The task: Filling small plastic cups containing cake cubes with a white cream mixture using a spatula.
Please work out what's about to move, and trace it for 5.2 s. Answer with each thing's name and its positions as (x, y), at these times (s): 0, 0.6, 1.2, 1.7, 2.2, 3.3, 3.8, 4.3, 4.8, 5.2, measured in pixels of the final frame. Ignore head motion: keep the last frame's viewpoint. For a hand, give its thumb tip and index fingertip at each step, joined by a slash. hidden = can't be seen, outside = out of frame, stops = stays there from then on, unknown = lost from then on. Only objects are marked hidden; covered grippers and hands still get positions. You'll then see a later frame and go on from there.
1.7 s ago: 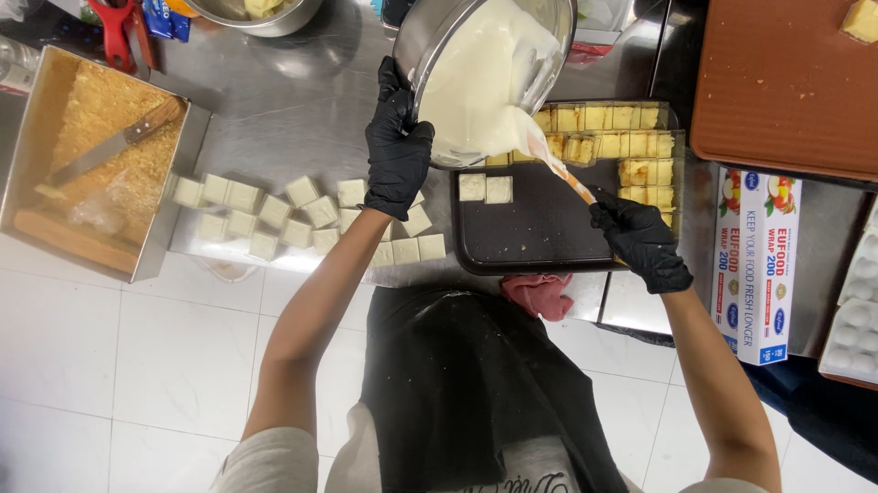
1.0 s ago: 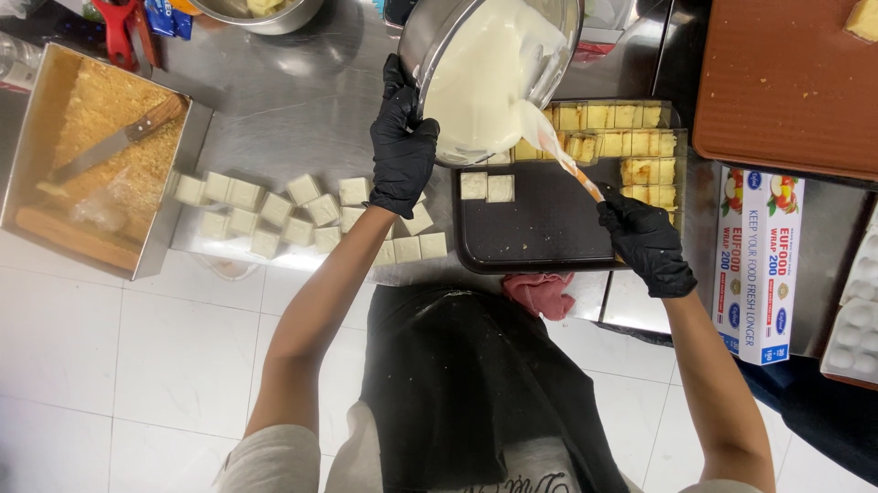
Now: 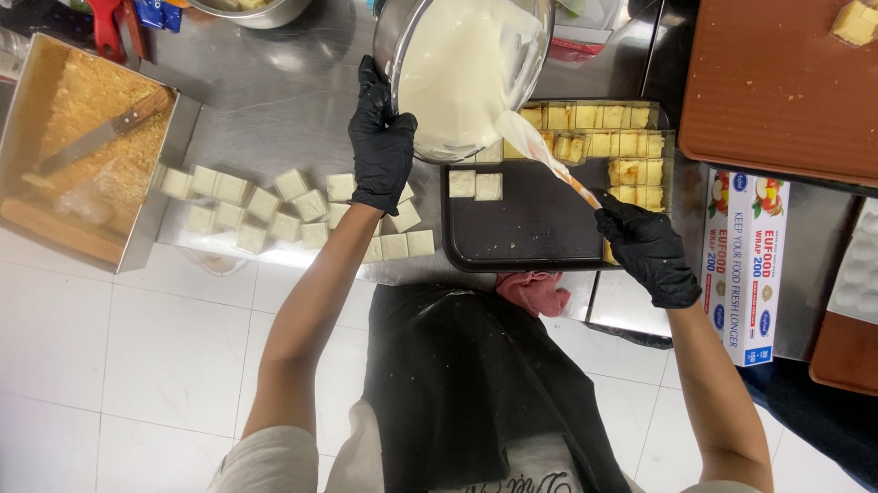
steel mixing bowl of cream: (464, 68) (463, 60) (462, 62) (505, 56) (504, 59) (501, 59) (495, 60) (501, 56) (552, 49) (554, 48)
white spatula with orange handle: (557, 167) (573, 148) (575, 141) (585, 117) (594, 146) (586, 152) (592, 151) (605, 140) (651, 61) (610, 130)
left hand: (405, 114)/(379, 65) (401, 112)/(369, 57) (399, 118)/(368, 66) (439, 117)/(418, 65) (437, 118)/(424, 70) (434, 115)/(416, 67) (430, 114)/(406, 64) (432, 108)/(408, 59) (479, 112)/(481, 68) (476, 106)/(477, 66)
right hand: (599, 227)/(599, 203) (627, 217)/(619, 189) (627, 198)/(620, 177) (622, 156)/(622, 137) (636, 199)/(635, 173) (627, 205)/(627, 181) (639, 207)/(640, 179) (653, 202)/(647, 176) (684, 135)/(685, 95) (642, 178)/(642, 157)

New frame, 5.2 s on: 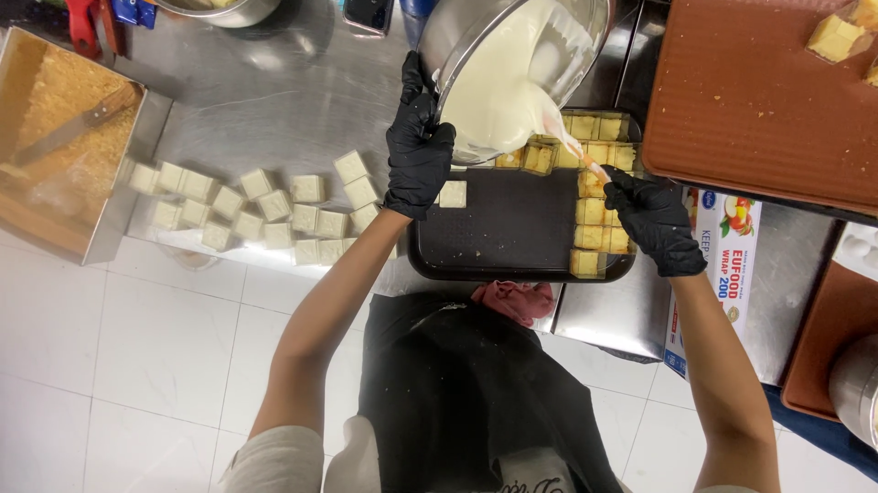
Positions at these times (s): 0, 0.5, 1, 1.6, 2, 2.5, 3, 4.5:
steel mixing bowl of cream: (516, 68) (513, 68) (512, 69) (501, 71) (496, 70) (491, 69) (561, 71) (565, 75)
white spatula with orange handle: (576, 148) (587, 161) (578, 167) (591, 161) (589, 160) (589, 158) (620, 131) (619, 174)
left hand: (442, 122)/(440, 84) (437, 121)/(431, 79) (439, 121)/(431, 84) (427, 115)/(407, 72) (415, 107)/(395, 68) (419, 117)/(388, 60) (478, 122)/(486, 87) (485, 130)/(490, 110)
right hand: (606, 196)/(607, 175) (636, 223)/(634, 205) (618, 221)/(620, 201) (629, 229)/(625, 201) (630, 235)/(622, 211) (630, 229)/(625, 216) (658, 186)/(659, 165) (654, 235)/(657, 217)

